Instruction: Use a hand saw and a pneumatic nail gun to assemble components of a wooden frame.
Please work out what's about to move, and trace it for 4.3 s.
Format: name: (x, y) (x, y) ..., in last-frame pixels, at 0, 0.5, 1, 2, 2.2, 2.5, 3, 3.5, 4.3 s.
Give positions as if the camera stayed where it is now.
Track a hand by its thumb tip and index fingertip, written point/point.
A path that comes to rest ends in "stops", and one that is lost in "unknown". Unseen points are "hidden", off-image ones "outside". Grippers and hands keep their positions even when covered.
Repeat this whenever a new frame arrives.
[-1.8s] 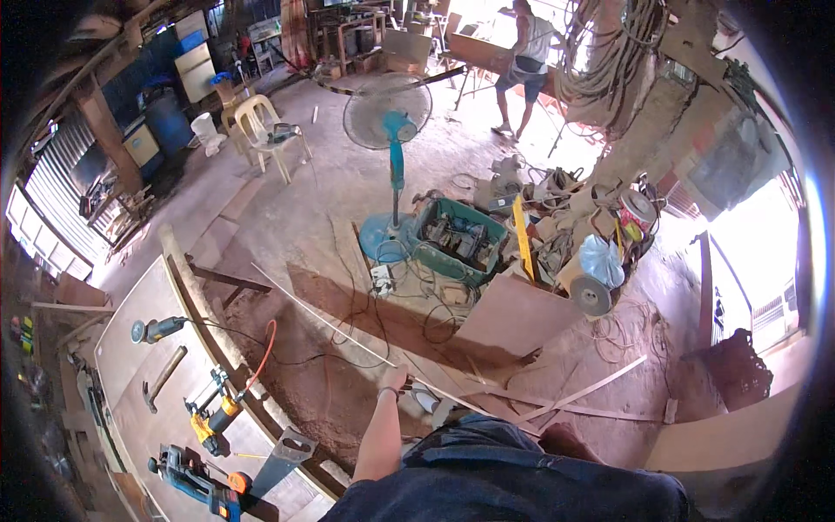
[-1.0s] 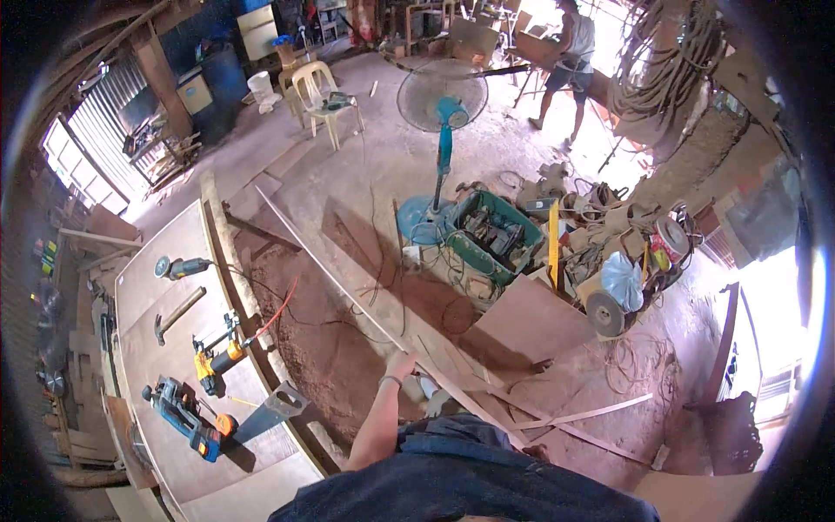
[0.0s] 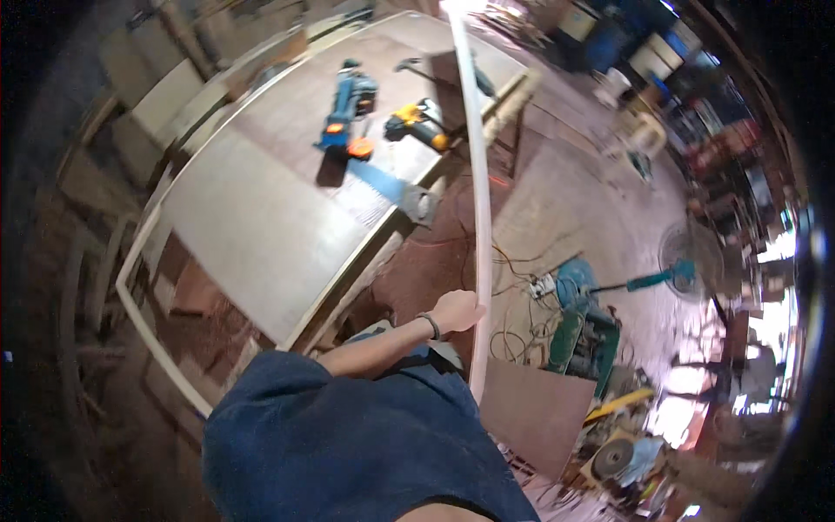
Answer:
long plywood sheet: (481, 222) (442, 244) (366, 279) (238, 328) (234, 325) (228, 347) (220, 335) stops
left hand: (481, 309)/(468, 313) (466, 389)/(449, 393) (413, 437)/(401, 441) (255, 428)/(268, 430) (271, 451)/(280, 450) (270, 458)/(276, 456) (261, 418)/(260, 416) (362, 401)/(361, 398) (310, 369)/(312, 367)
right hand: (467, 430)/(481, 421) (471, 451)/(485, 437) (467, 464)/(482, 449) (323, 488)/(318, 471) (299, 492)/(296, 478) (310, 486)/(307, 471) (365, 449)/(364, 435) (461, 372)/(460, 361) (430, 259)/(427, 256)

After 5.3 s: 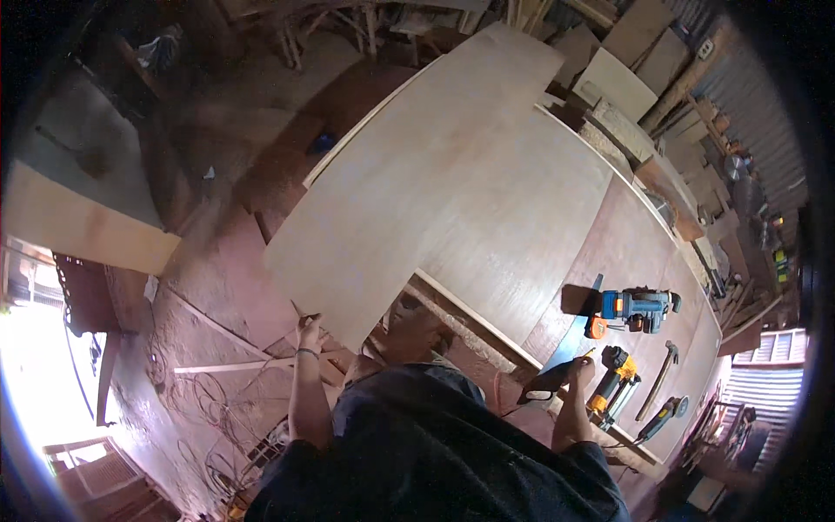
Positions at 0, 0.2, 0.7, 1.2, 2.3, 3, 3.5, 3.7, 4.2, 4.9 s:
long plywood sheet: (407, 176) (396, 188) (376, 228) (363, 241) (405, 200) (401, 193) (409, 209) (407, 194) (404, 197) (404, 225)
yellow pencil: (587, 352) (590, 354) (574, 370) (467, 307) (399, 101) (393, 105) (367, 113) (401, 92) (410, 95) (482, 196)
left hand: (319, 313)/(315, 314) (297, 330)/(295, 329) (254, 394)/(258, 397) (246, 402)/(249, 409) (276, 372)/(268, 372) (274, 374)/(273, 381) (284, 380)/(277, 386) (289, 377)/(283, 381) (286, 375)/(277, 379) (286, 362)/(283, 370)
right hand: (581, 357)/(582, 359) (585, 360)/(590, 362) (569, 365)/(571, 365) (459, 311)/(461, 309) (397, 105)/(405, 103) (402, 103)/(405, 104) (363, 119)/(373, 118) (398, 100)/(409, 96) (404, 100)/(411, 97) (467, 203)/(477, 200)

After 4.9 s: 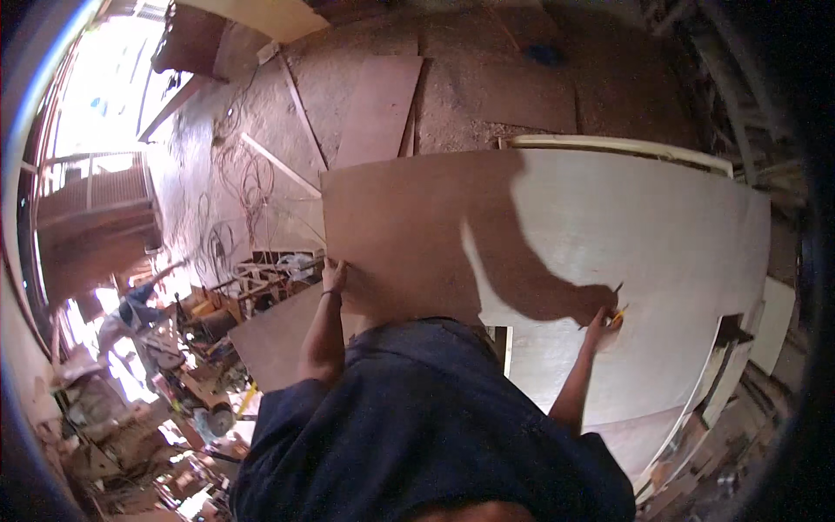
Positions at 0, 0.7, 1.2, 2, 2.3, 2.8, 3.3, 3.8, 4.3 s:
long plywood sheet: (548, 238) (539, 190) (549, 179) (594, 195) (581, 186) (566, 224) (563, 251) (586, 242) (570, 242)
yellow pencil: (618, 316) (490, 312) (450, 229) (520, 265) (403, 280) (374, 247) (347, 215) (377, 246) (358, 236)
left hand: (343, 258)/(335, 256) (348, 195)/(343, 177) (348, 154)/(363, 146) (407, 127)/(426, 130) (457, 57)/(463, 54) (427, 120)/(423, 122) (447, 79)/(452, 80) (506, 101)/(516, 103) (559, 149)/(557, 148)
right hand: (604, 306)/(612, 311) (474, 300)/(479, 304) (442, 225)/(437, 232) (511, 251)/(512, 256) (405, 265)/(400, 268) (296, 190)/(291, 191) (352, 211)/(352, 204) (393, 246)/(384, 234) (372, 232)/(367, 220)

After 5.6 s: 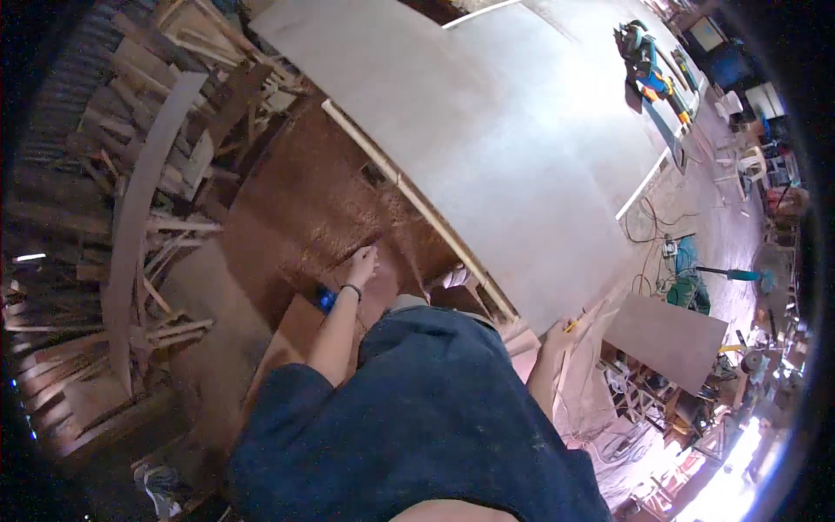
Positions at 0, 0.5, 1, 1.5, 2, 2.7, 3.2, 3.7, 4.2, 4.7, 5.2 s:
long plywood sheet: (476, 157) (467, 157) (449, 143) (442, 155) (457, 149) (445, 132) (442, 128) (432, 122) (435, 150) (439, 141) (380, 187)
yellow pencil: (571, 324) (562, 332) (543, 312) (534, 294) (548, 298) (550, 319) (556, 317) (596, 298) (486, 178) (459, 192) (464, 305)
left hand: (375, 249)/(377, 249) (319, 124)/(321, 137) (324, 90)/(325, 93) (318, 80)/(321, 84) (321, 91)/(324, 91) (334, 98)/(324, 105) (324, 93)/(306, 96) (295, 104)/(291, 110) (321, 237)/(321, 239) (411, 243)/(434, 252) (417, 263)/(437, 267)
right hand: (565, 318)/(578, 317) (551, 318)/(560, 324) (535, 301)/(541, 307) (529, 288)/(544, 293) (537, 288)/(548, 304) (543, 299)/(554, 314) (545, 298)/(555, 315) (584, 284)/(599, 296) (482, 184)/(498, 174) (464, 206)/(470, 184) (446, 300)/(449, 296)

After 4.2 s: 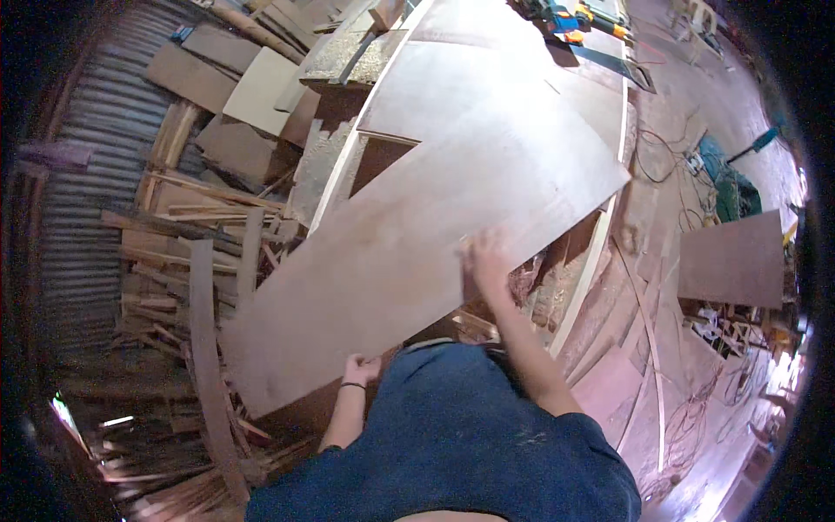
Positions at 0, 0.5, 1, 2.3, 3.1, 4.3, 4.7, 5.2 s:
long plywood sheet: (417, 235) (411, 231) (386, 294) (404, 322) (588, 381) (545, 247) (556, 270) (517, 280)
yellow pencil: (466, 244) (448, 271) (504, 361) (548, 430) (585, 457) (649, 381) (623, 360) (580, 326)
left hand: (361, 353)/(362, 354) (429, 333)/(456, 329) (442, 348)/(462, 342) (417, 459)/(423, 456) (559, 493)/(566, 481) (430, 325)/(412, 317) (458, 291)/(434, 309) (436, 286)/(402, 290)
right hand: (465, 251)/(475, 233) (459, 280)/(453, 259) (486, 364)/(489, 358) (538, 435)/(542, 434) (578, 460)/(577, 459) (645, 362)/(640, 359) (659, 348)/(655, 348) (646, 358)/(648, 357)

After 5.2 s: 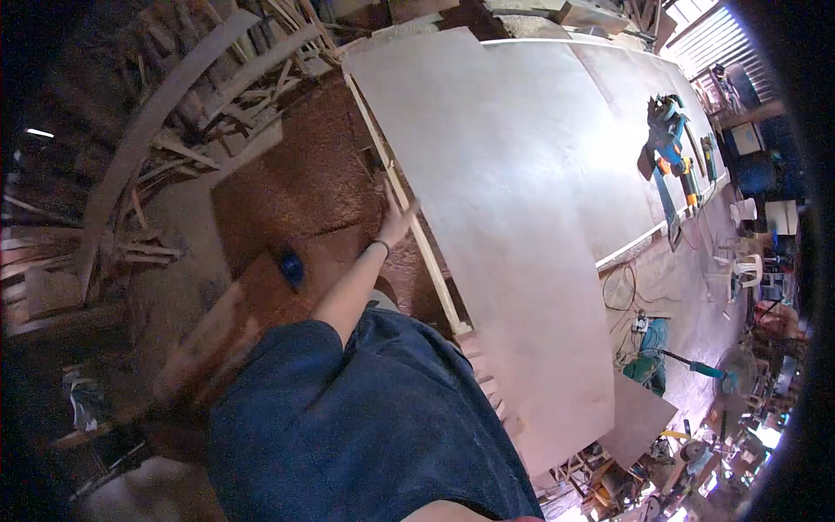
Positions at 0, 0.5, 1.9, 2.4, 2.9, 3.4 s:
long plywood sheet: (511, 241) (453, 166) (438, 115) (430, 112) (449, 70) (507, 148)
yellow pencil: (491, 331) (481, 260) (567, 187) (558, 151) (553, 217) hidden
left hand: (420, 197)/(386, 177) (396, 164)/(393, 161) (385, 109)/(376, 121) (374, 112)/(378, 123) (376, 113)/(367, 120) (359, 110)/(359, 122)
right hand: (510, 404)/(511, 405) (463, 261)/(485, 257) (551, 184)/(569, 184) (549, 143)/(550, 155) (547, 209)/(553, 210) (472, 384)/(468, 373)

